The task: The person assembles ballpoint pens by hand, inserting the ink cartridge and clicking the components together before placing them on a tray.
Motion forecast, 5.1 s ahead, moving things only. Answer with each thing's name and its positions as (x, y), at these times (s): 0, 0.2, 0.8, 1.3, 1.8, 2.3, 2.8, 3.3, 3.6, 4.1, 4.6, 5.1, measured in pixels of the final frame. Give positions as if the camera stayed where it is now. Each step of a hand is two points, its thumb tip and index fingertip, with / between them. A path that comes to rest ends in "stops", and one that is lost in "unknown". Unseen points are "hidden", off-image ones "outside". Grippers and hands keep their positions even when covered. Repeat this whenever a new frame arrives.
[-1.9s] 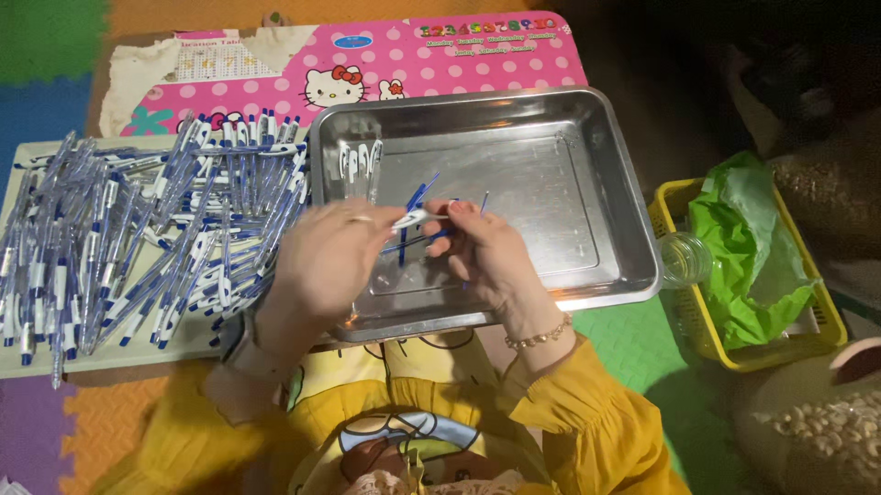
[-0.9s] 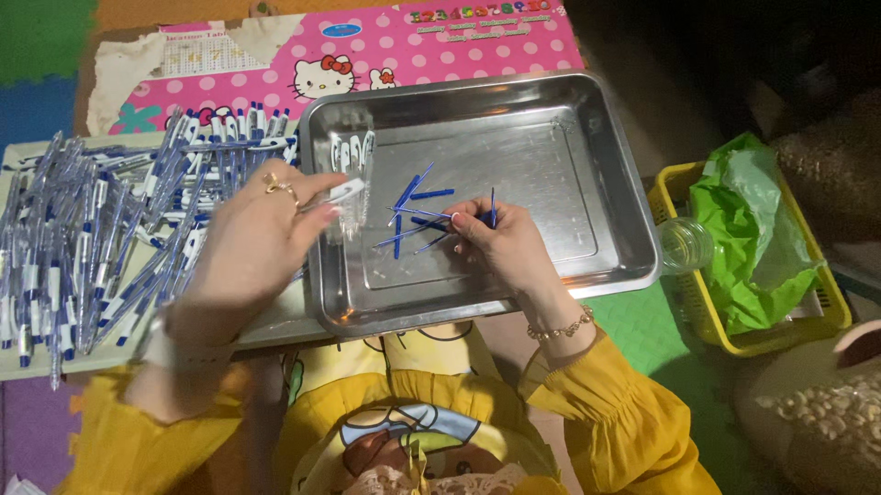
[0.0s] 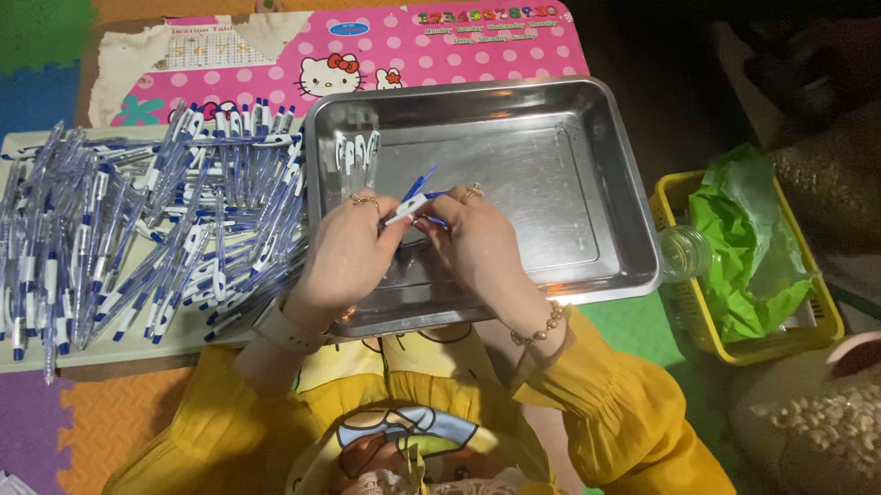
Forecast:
clear pen with white clip: (396, 216) (389, 208) (345, 169) stops
clear pen with white clip: hidden hidden hidden hidden hidden (342, 236) (387, 253) (391, 262) (389, 265) (388, 255) (394, 275) (394, 278)
thin blue ink refill: (438, 195) (449, 217) hidden hidden hidden hidden hidden hidden hidden hidden hidden hidden
left hand: (400, 220)/(399, 220) (401, 215)/(404, 207) (348, 170)/(338, 135) (266, 233)/(260, 221) (254, 226)/(247, 220) (330, 244)/(355, 227) (387, 270)/(379, 212) (391, 274)/(387, 223) (386, 282)/(389, 232) (384, 278)/(378, 231) (392, 292)/(391, 238) (392, 296)/(393, 242)
right hand: (421, 224)/(419, 216) (449, 219)/(451, 211) (584, 106)/(592, 107) (507, 185)/(509, 183) (427, 236)/(425, 235) (402, 228)/(395, 221) (409, 232)/(409, 224) (406, 255)/(405, 245) (403, 262)/(400, 256) (402, 255)/(398, 250) (411, 265)/(407, 259) (409, 268)/(404, 264)

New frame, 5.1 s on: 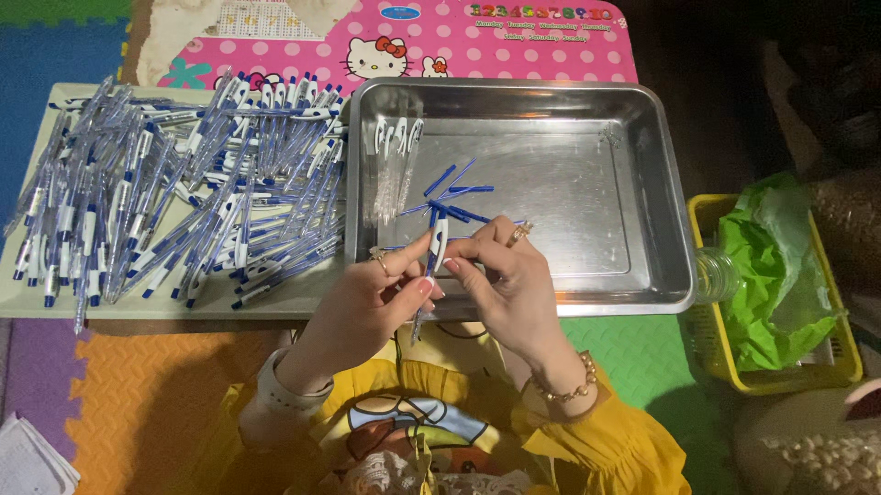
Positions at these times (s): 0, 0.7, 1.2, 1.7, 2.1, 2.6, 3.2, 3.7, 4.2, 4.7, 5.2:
clear pen with white clip: (432, 268) (427, 248) (407, 239) (427, 234) (395, 213) (404, 213) (421, 203) (444, 196) (408, 161) (395, 125) hidden
thin blue ink refill: hidden hidden (582, 196) (570, 205) (596, 201) (581, 202) (514, 194) (514, 207) (644, 135) hidden hidden
thin blue ink refill: hidden hidden (489, 209) (486, 213) (494, 207) (467, 205) (458, 197) (456, 218) (422, 252) stops
blue pen plunger: hidden hidden (535, 199) (549, 196) (573, 189) (558, 188) hidden hidden hidden hidden hidden
left hand: (428, 286)/(433, 232) (412, 256)/(435, 234) (394, 251)/(423, 234) (417, 243)/(434, 226) (404, 235)/(410, 221) (413, 228)/(406, 234) (430, 211)/(401, 221) (441, 184)/(422, 187) (407, 172)/(397, 128) (412, 171)/(414, 133) (277, 144)/(277, 134)
right hand: (449, 260)/(445, 255) (455, 217)/(442, 208) (578, 178)/(545, 173) (530, 192)/(517, 189) (554, 182)/(546, 184) (542, 180)/(526, 179) (474, 188)/(454, 183) (468, 219)/(454, 206) (605, 158)/(606, 137) (638, 122)/(634, 106) (560, 164)/(561, 146)

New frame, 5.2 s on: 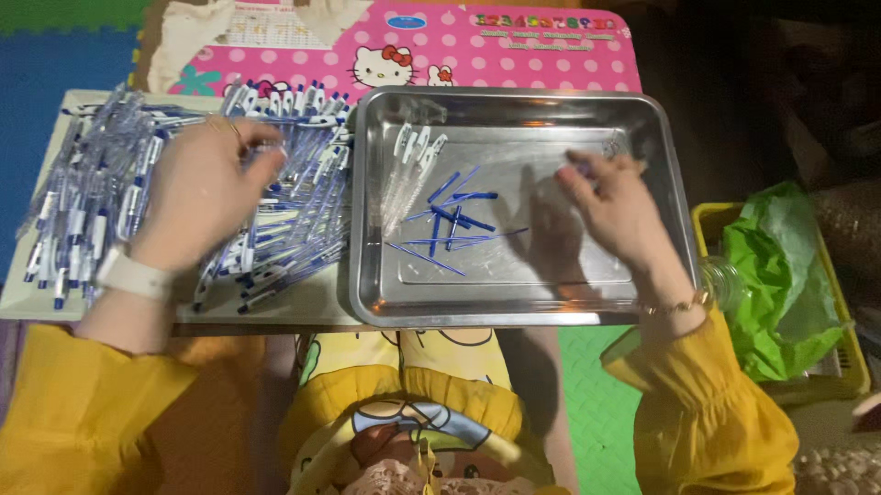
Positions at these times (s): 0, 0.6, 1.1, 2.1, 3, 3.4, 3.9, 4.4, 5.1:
clear pen with white clip: hidden (298, 171) (394, 223) (412, 230) (426, 245) (404, 238) (412, 220) (427, 210) (432, 226)
thin blue ink refill: hidden hidden hidden hidden hidden (578, 208) (601, 215) (591, 215) (594, 170)
thin blue ink refill: hidden hidden hidden hidden hidden (489, 213) (489, 224) (488, 230) (492, 235)
blue pen plunger: hidden hidden hidden hidden hidden (558, 201) (574, 207) (569, 209) (568, 166)
left hand: (287, 152)/(286, 142) (301, 195)/(295, 169) (381, 243)/(382, 208) (403, 251)/(403, 217) (404, 258)/(427, 234) (396, 246)/(414, 229) (416, 231)/(408, 222) (443, 201)/(409, 211) (426, 243)/(418, 252)
right hand: (565, 172)/(566, 155) (441, 241)/(432, 227) (416, 228)/(412, 214) (427, 231)/(422, 221) (472, 202)/(451, 194) (561, 191)/(536, 190) (566, 198)/(550, 194) (557, 201)/(541, 200) (537, 166)/(526, 166)

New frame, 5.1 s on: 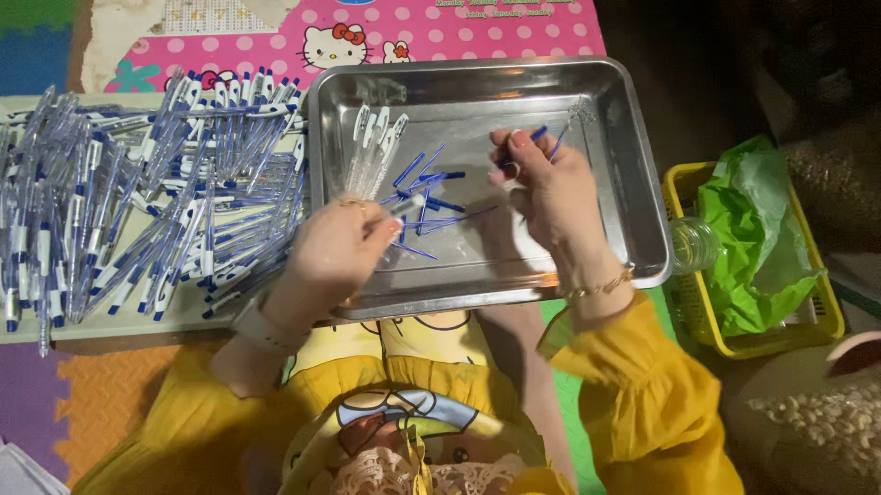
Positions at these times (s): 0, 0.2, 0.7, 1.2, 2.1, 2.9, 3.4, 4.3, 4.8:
clear pen with white clip: (399, 213) (398, 211) (344, 149) (355, 127) hidden hidden hidden hidden hidden
clear pen with white clip: hidden hidden hidden hidden hidden (240, 151) (363, 216) (375, 221) (378, 221)
blue pen plunger: (530, 139) (459, 195) (436, 257) stops
left hand: (394, 232)/(388, 241) (390, 225)/(383, 234) (372, 179)/(364, 145) (388, 171)/(371, 134) (268, 146)/(255, 119) (250, 186)/(236, 159) (356, 243)/(352, 221) (370, 252)/(362, 229) (380, 248)/(374, 226)
right hand: (500, 142)/(490, 143) (457, 208)/(455, 190) (425, 192)/(432, 180) (508, 158)/(513, 149) (511, 156)/(513, 143) (380, 229)/(376, 221) (381, 224)/(378, 210) (386, 231)/(383, 222) (404, 223)/(402, 210)

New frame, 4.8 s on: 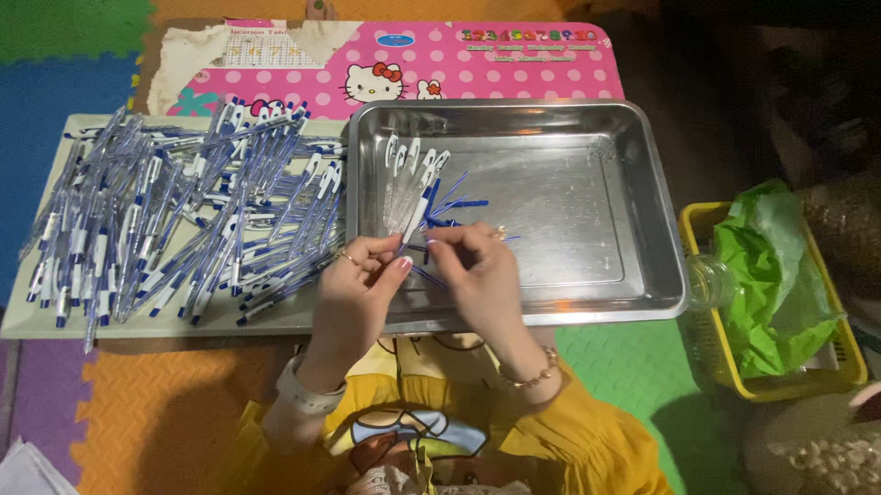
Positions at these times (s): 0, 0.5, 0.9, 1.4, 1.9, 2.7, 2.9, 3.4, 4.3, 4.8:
clear pen with white clip: (406, 239) (430, 255) (429, 234) (434, 220) (434, 238) (421, 214) (386, 152) hidden hidden hidden
clear pen with white clip: hidden hidden hidden hidden hidden hidden hidden hidden (379, 219) (407, 257)
thin blue ink refill: hidden (533, 208) (538, 217) (547, 226) (545, 231) hidden hidden hidden (490, 238) (481, 272)
thin blue ink refill: hidden hidden hidden (478, 230) (472, 243) (463, 249) (475, 246) (475, 246) hidden hidden
blue pen plunger: hidden (482, 210) (518, 214) (522, 222) (522, 230) (483, 264) stops
left hand: (406, 264)/(401, 244) (402, 270)/(419, 264) (425, 239)/(412, 240) (415, 216)/(430, 211) (436, 246)/(430, 234) (430, 224)/(423, 233) (405, 188)/(388, 164) (381, 187)/(359, 152) (385, 247)/(382, 213) (406, 270)/(413, 244)
right hand: (431, 242)/(429, 230) (507, 191)/(493, 195) (505, 212)/(486, 214) (501, 235)/(496, 236) (502, 241)/(500, 239) (485, 245)/(485, 236) (576, 173)/(579, 166) (603, 144)/(619, 145) (461, 232)/(453, 229) (428, 260)/(458, 263)

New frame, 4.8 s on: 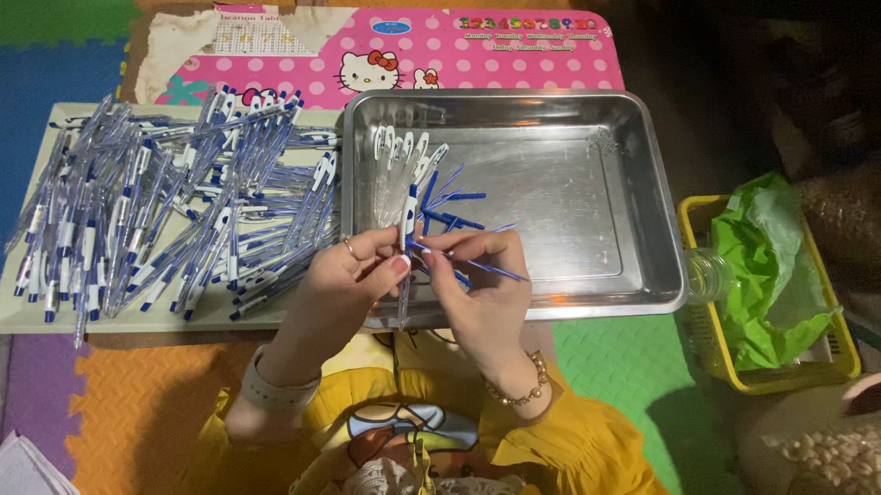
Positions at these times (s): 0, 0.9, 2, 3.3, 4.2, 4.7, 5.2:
clear pen with white clip: (406, 250) (403, 255) (409, 260) (413, 263) (411, 263) (473, 226) (384, 213)
thin blue ink refill: (482, 267) (448, 307) hidden (457, 222) (511, 213) (537, 210) (562, 212)
blue pen plunger: hidden hidden hidden hidden (497, 196) (492, 214) (517, 218)
left hand: (405, 263)/(412, 237) (407, 265)/(414, 242) (410, 270)/(416, 253) (409, 272)/(420, 252) (394, 271)/(419, 262) (475, 227)/(463, 231) (368, 213)/(388, 199)
right hand: (428, 253)/(458, 257) (415, 259)/(421, 271) (429, 265)/(421, 251) (454, 229)/(445, 216) (524, 178)/(508, 182) (495, 210)/(481, 207) (515, 225)/(508, 216)

